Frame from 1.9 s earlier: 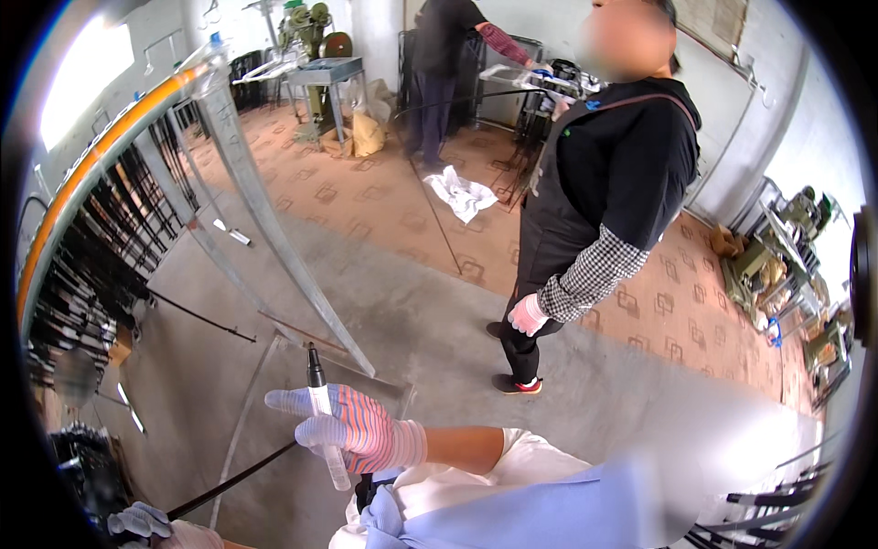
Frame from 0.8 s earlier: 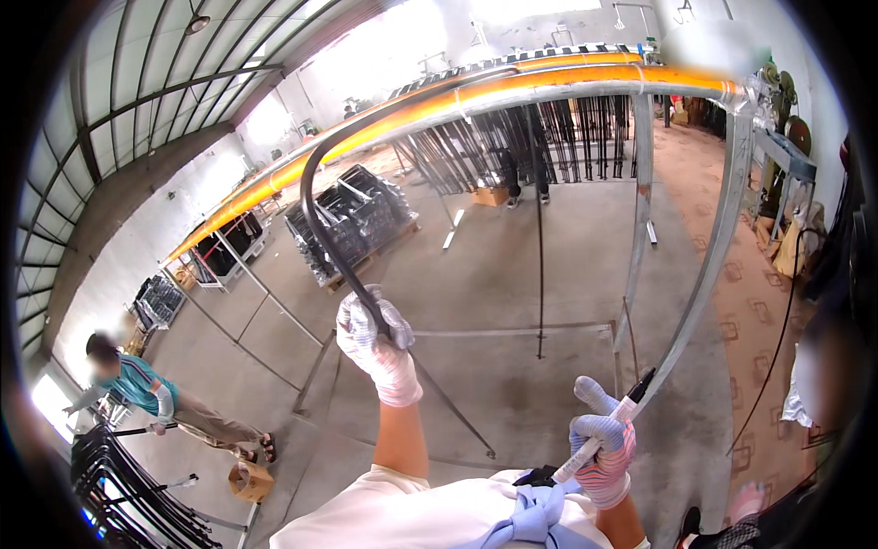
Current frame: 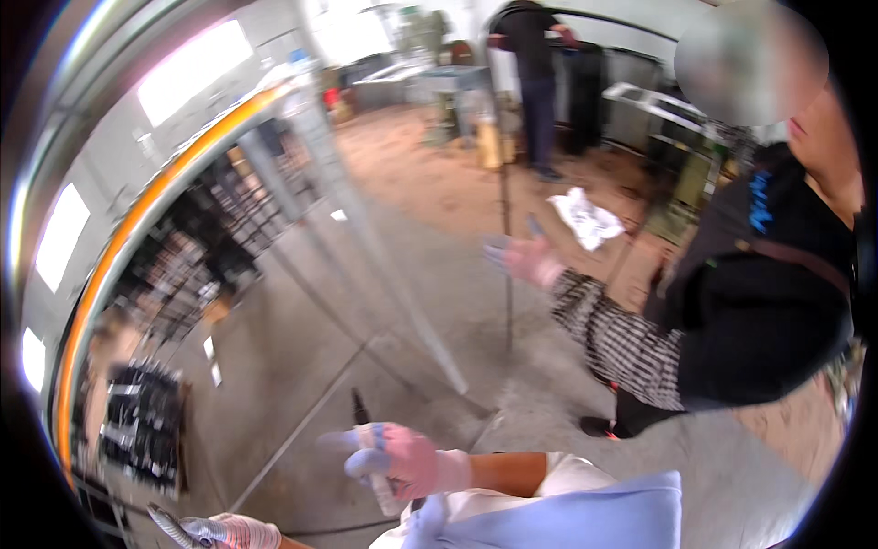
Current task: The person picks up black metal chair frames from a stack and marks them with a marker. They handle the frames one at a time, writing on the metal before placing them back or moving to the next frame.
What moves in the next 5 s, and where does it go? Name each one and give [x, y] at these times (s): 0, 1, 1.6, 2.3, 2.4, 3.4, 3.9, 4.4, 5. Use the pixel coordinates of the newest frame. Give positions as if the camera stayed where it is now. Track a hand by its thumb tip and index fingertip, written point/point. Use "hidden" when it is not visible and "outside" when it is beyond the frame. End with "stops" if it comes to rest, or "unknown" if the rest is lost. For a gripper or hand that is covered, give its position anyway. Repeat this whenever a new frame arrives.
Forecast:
white marker pen with black tip: [373, 456] [396, 428] [422, 424] [392, 459] [378, 456] [324, 449] [310, 452] [317, 446] [325, 460]
white marker cap: hidden [318, 400] [331, 408] [322, 446] [312, 445] hidden hidden hidden hidden
black U-shaped metal chair frame: [123, 528] [171, 268] stops
left hand: [170, 500]/[160, 490] [335, 385]/[344, 368] [348, 395]/[355, 379] [343, 433]/[339, 413] [332, 434]/[329, 412] [283, 491]/[264, 469] [267, 521]/[246, 505] [257, 529]/[233, 513] [262, 525]/[237, 512]
right hand: [366, 476]/[358, 464] [378, 457]/[380, 440] [394, 448]/[398, 434] [374, 488]/[373, 474] [363, 486]/[360, 471] [327, 482]/[325, 450] [309, 470]/[311, 461] [317, 465]/[313, 461] [321, 477]/[318, 472]

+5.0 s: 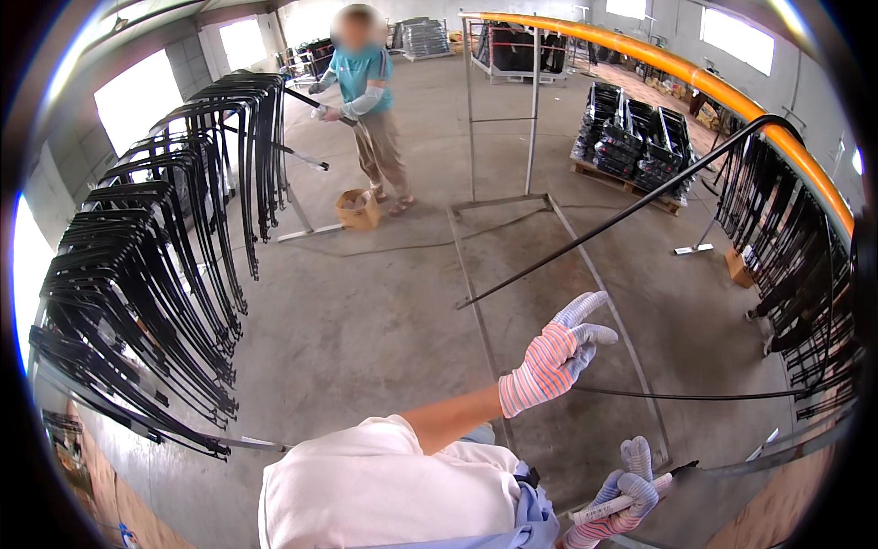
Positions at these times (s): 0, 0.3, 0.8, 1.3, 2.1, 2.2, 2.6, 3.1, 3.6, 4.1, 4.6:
white marker pen with black tip: [631, 498] [579, 492] [623, 540] outside hidden hidden hidden hidden hidden hidden hidden
left hand: [585, 350]/[612, 336] [596, 364]/[614, 329] [662, 420]/[676, 423] [660, 460]/[670, 463] [621, 492]/[630, 506] [616, 492]/[627, 505] [627, 465]/[639, 471] [691, 512]/[710, 504] unknown
right hand: [618, 481]/[624, 480] [567, 478]/[597, 461] [605, 520]/[625, 530] outside/[654, 541] unknown

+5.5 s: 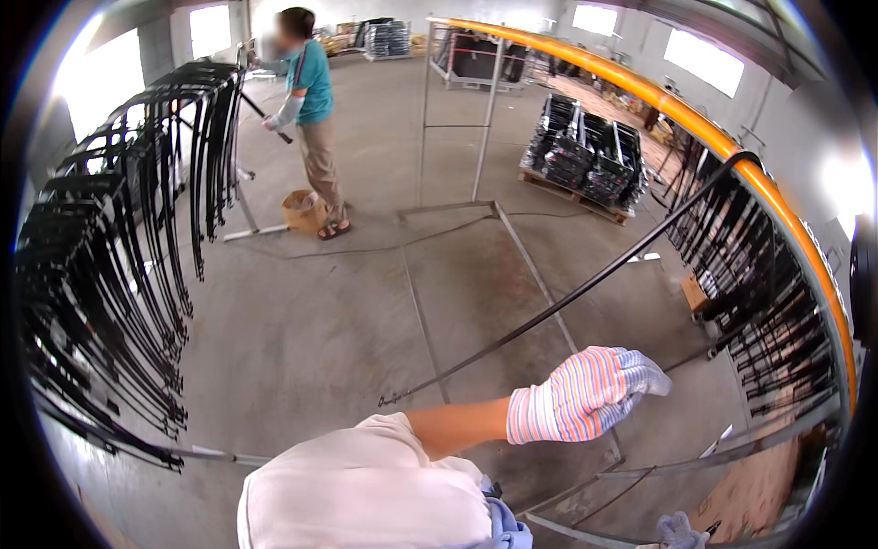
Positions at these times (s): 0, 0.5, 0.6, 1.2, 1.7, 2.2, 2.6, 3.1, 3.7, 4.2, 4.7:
white marker pen with black tip: [702, 537] [653, 496] [633, 534] outside outside outside outside [640, 532] [655, 483] [649, 479] [651, 498]
white marker cap: hidden hidden hidden hidden [665, 424] [658, 438] [648, 457] [635, 477] [631, 446] [626, 440] [632, 465]
left hand: [635, 403]/[659, 388] [623, 414]/[639, 407] [642, 464]/[657, 452] [656, 464]/[666, 470] [671, 435]/[682, 446] [662, 455]/[669, 466] [645, 474]/[646, 480] [629, 485]/[644, 487] [621, 452]/[650, 443] [616, 447]/[647, 438] [620, 462]/[652, 455]
right hand: [679, 500]/[685, 476] [631, 485]/[647, 487] [632, 509]/[648, 518] outside [614, 534]/[621, 542] [597, 534]/[601, 539] outside/[642, 545] [654, 539]/[649, 516] [670, 480]/[655, 468] [656, 474]/[648, 462] [658, 492]/[657, 485]

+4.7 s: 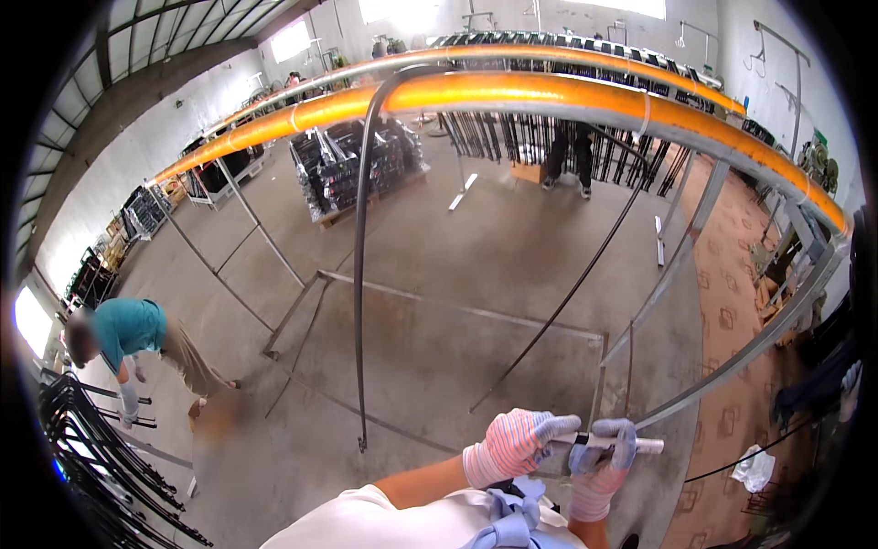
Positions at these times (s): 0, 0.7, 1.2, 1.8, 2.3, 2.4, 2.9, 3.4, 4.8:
white marker pen with black tip: [615, 443] [612, 452] [599, 454] [590, 473] [587, 467] [585, 470] [569, 485] [554, 487] [544, 484]
white marker cap: [565, 438] [567, 435] [548, 442] [540, 464] [530, 458] [530, 458] [503, 457] [489, 461] [487, 465]
black U-shaped metal chair frame: [362, 206] [362, 206] [362, 206] [362, 206] [362, 206] [362, 206] [362, 206] [362, 206] [332, 258]
left hand: [553, 441]/[575, 417] [572, 435]/[566, 429] [552, 438]/[556, 445] [544, 468]/[545, 461] [538, 462]/[550, 453] [535, 462]/[548, 450] [513, 475]/[525, 444] [396, 336]/[326, 283] [349, 323]/[378, 330]
right hand: [617, 433]/[610, 429] [596, 439]/[612, 432] [593, 436]/[577, 440] [601, 456]/[571, 462] [592, 455]/[564, 455] [584, 454]/[559, 453] [575, 477]/[550, 457] [552, 482]/[532, 461] [544, 473]/[522, 467]

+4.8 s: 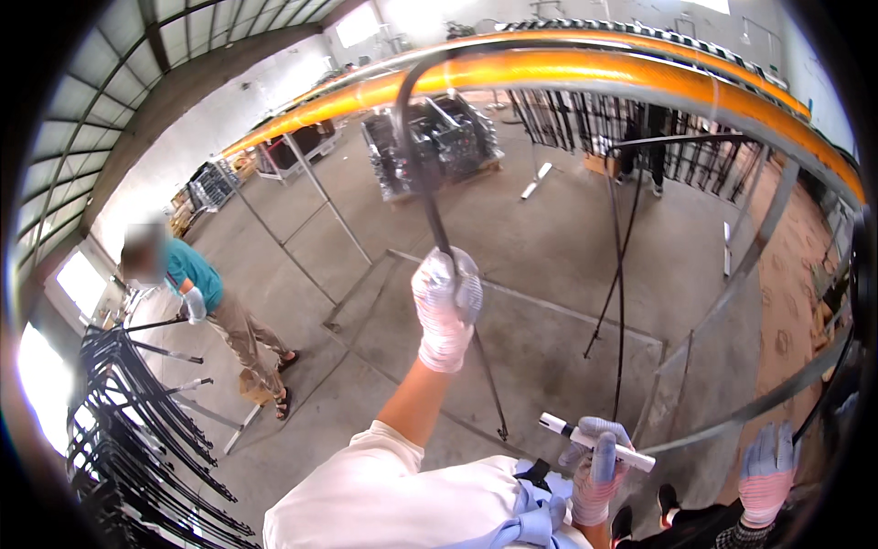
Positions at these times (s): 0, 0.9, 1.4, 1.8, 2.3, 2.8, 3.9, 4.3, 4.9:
white marker pen with black tip: [606, 447] [732, 454] [670, 429] [596, 399] [568, 371] [559, 402] [626, 410] [588, 429] [532, 460]
white marker cap: [553, 423] [716, 401] [637, 425] [567, 402] [547, 399] hidden [595, 444] [554, 460] [503, 489]
black U-shaped metal chair frame: [428, 199] [458, 199] [443, 198] [452, 222] [518, 258] [551, 285] [548, 372] [534, 384] [487, 317]
black U-shaped metal chair frame: [830, 384] [800, 313] [743, 309] [630, 269] [589, 279] [580, 287] [549, 360] [548, 367] [580, 320]
left hand: [440, 258]/[465, 272] [476, 300]/[493, 311] [459, 301]/[477, 315] [466, 313]/[490, 316] [527, 319]/[546, 300] [543, 354]/[569, 305] [538, 393]/[549, 365] [526, 416]/[542, 399] [494, 431]/[499, 419]
right hand: [609, 433]/[586, 429] [744, 444]/[751, 424] [676, 398]/[680, 395] [594, 375]/[584, 373] [544, 358]/[544, 357] [537, 399]/[526, 392] [624, 388]/[611, 394] [582, 412]/[575, 407] [518, 449]/[523, 431]

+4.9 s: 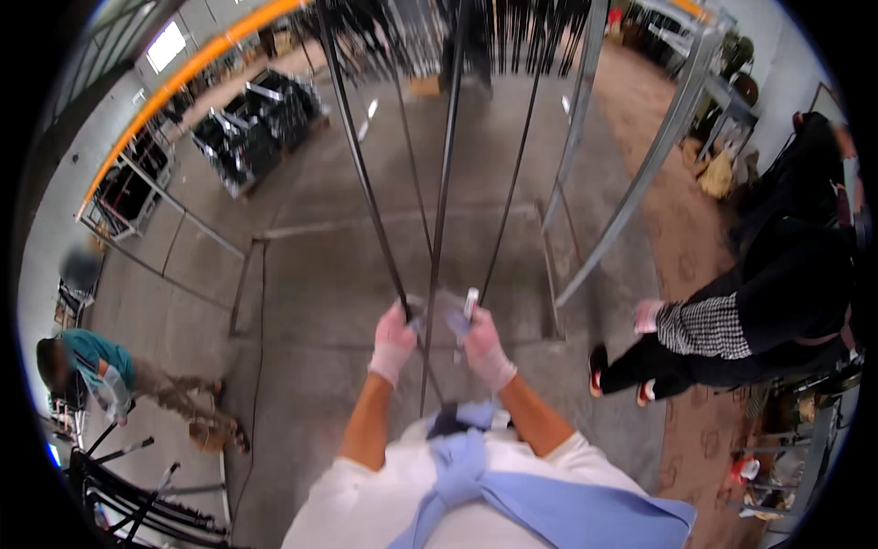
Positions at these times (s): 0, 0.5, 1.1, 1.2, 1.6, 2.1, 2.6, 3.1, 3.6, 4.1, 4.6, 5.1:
white marker pen with black tip: [466, 316] [420, 300] [393, 287] [391, 291] [443, 289] [464, 337] [521, 402] [667, 507] outside [698, 543] [739, 518] [772, 493]
white marker cap: [458, 355] [421, 337] [430, 332] [432, 331] [437, 328] [453, 372] [497, 436] [628, 511] outside [702, 528] [731, 508] [767, 485]
black U-shaped metal chair frame: [364, 178] [316, 165] [348, 186] [347, 179] [333, 211] [343, 240] [343, 240] [343, 240] [343, 240] [343, 240] [343, 240] hidden
black U-shaped metal chair frame: [444, 178] [444, 178] [402, 174] [403, 172] [450, 175] [581, 324] stops
left hand: [421, 315]/[419, 303] [360, 318]/[369, 321] [394, 345]/[396, 343] [394, 352]/[396, 346] [383, 369]/[382, 359] [386, 386]/[386, 374] [430, 418]/[439, 410] [614, 518]/[612, 505] outside/[658, 548] [672, 541]/[677, 536] [721, 511]/[722, 510] [762, 490]/[761, 483]
right hand: [449, 311]/[443, 295] [399, 292]/[396, 285] [374, 285]/[373, 285] [374, 285]/[373, 286] [425, 283]/[423, 285] [453, 324]/[452, 323] [522, 381]/[505, 383] [698, 498]/[687, 482] outside/[686, 548] [702, 537]/[701, 528] [746, 509]/[743, 500] [776, 498]/[773, 491]

